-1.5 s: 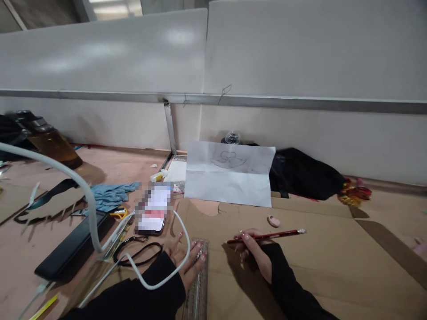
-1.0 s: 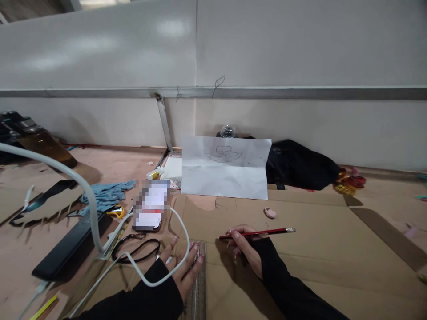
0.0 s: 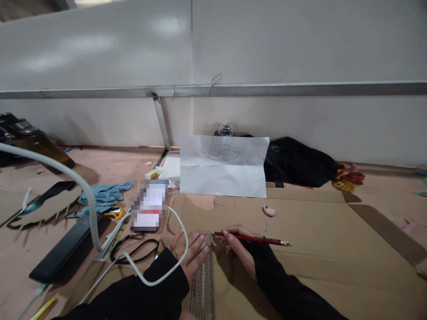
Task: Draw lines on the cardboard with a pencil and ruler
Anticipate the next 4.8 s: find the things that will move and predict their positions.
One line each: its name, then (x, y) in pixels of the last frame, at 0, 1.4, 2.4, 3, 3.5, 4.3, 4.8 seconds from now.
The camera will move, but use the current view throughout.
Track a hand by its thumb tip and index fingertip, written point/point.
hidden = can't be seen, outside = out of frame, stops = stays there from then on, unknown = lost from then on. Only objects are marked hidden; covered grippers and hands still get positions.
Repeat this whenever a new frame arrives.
red pencil: (252, 239) (251, 234) (255, 232) (251, 236) (250, 257) (254, 238) (257, 253)
clear plastic ruler: (203, 276) (202, 277) (202, 273) (202, 273) (203, 277) (190, 281) (183, 286)
left hand: (195, 259)/(209, 247) (194, 256)/(208, 248) (197, 258)/(208, 247) (200, 259)/(209, 248) (201, 258)/(208, 248) (187, 260)/(200, 251) (177, 265)/(193, 254)
right hand: (226, 231)/(222, 236) (227, 228)/(225, 235) (230, 225)/(228, 230) (224, 229)/(222, 234) (222, 244)/(217, 249) (232, 235)/(230, 250) (238, 250)/(237, 267)

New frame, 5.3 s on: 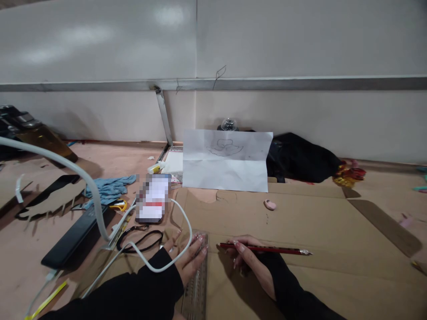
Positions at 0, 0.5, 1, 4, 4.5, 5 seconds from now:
red pencil: (264, 249) (263, 251) (265, 249) hidden hidden (259, 238)
clear plastic ruler: (197, 277) (204, 276) (205, 275) (209, 252) (210, 249) (209, 263)
left hand: (193, 261)/(207, 250) (202, 259)/(213, 247) (200, 259)/(213, 247) (212, 262)/(213, 246) (212, 261)/(213, 246) (217, 282)/(219, 265)

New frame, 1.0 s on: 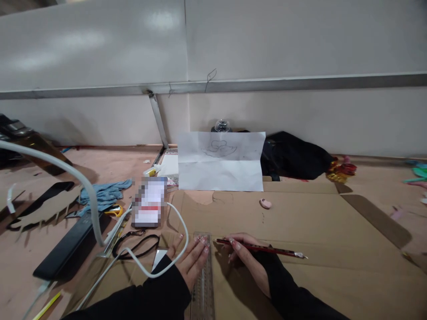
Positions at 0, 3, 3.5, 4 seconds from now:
red pencil: (260, 248) hidden hidden (254, 238)
clear plastic ruler: (202, 277) (206, 254) (207, 251) (207, 265)
left hand: (197, 261)/(209, 249) (210, 264)/(210, 248) (210, 263)/(210, 248) (215, 284)/(216, 266)

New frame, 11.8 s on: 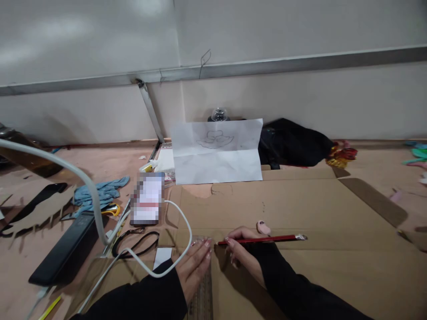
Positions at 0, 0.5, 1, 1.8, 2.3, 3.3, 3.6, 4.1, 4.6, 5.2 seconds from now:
red pencil: (261, 240) (262, 242) (260, 242) (259, 243) (258, 243) (268, 260) (258, 235) (259, 254) (259, 255) (266, 266)
clear plastic ruler: (202, 284) (206, 282) (209, 282) (211, 276) (211, 274) (209, 277) (198, 279) (199, 280) (199, 281) (203, 287)
left hand: (198, 265)/(212, 249) (196, 265)/(211, 249) (195, 260)/(210, 247) (198, 262)/(212, 247) (199, 262)/(212, 247) (202, 263)/(212, 248) (190, 265)/(202, 249) (195, 265)/(205, 250) (195, 266)/(206, 250) (198, 277)/(207, 258)
right hand: (226, 235)/(227, 246) (231, 233)/(226, 242) (230, 235)/(225, 241) (230, 236)/(224, 242) (228, 236)/(222, 240) (229, 247)/(226, 263) (232, 233)/(230, 251) (225, 245)/(220, 252) (224, 247)/(220, 254) (228, 255)/(223, 265)

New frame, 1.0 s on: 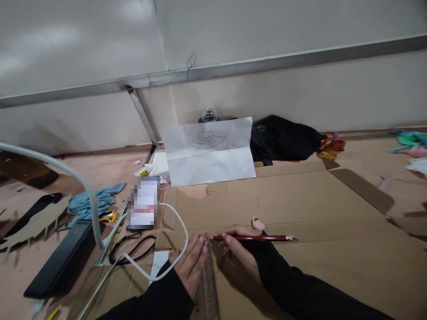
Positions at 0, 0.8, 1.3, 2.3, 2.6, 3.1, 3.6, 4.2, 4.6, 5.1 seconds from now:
red pencil: (254, 238) (252, 239) (252, 239) (261, 255) (251, 232) (252, 250) (252, 251) (259, 261) (258, 265) (254, 269)
clear plastic ruler: (206, 282) (208, 275) (208, 273) (206, 276) (196, 280) (197, 280) (197, 282) (200, 287) (204, 288) (204, 287)
left hand: (193, 261)/(207, 247) (195, 262)/(209, 246) (196, 263)/(209, 246) (199, 263)/(208, 247) (187, 266)/(199, 250) (192, 266)/(202, 250) (192, 266)/(203, 250) (195, 277)/(204, 257) stops
right hand: (224, 233)/(220, 240) (224, 234)/(219, 240) (222, 234)/(217, 239) (223, 245)/(221, 262) (225, 231)/(225, 249) (219, 244)/(215, 251) (219, 245)/(215, 253) (222, 254)/(219, 264) (223, 255)/(215, 256) (220, 261)/(211, 255)

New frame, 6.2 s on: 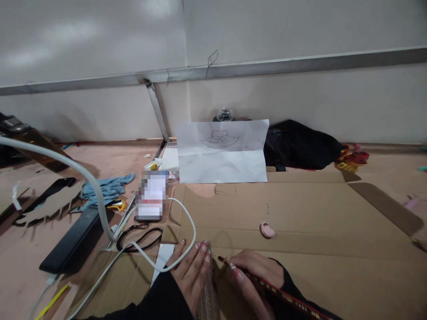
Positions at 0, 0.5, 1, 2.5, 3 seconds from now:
red pencil: (275, 290) (274, 273) (272, 273) (270, 291) hidden
clear plastic ruler: (208, 285) (201, 283) (201, 282) (197, 282) (194, 281)
left hand: (204, 277)/(212, 258) (193, 262)/(211, 255) (194, 262)/(212, 256) (192, 265)/(207, 258) (198, 279)/(208, 262)
right hand: (233, 269)/(224, 272) (236, 256)/(227, 259) (235, 256)/(225, 256) (243, 278)/(234, 283) unknown

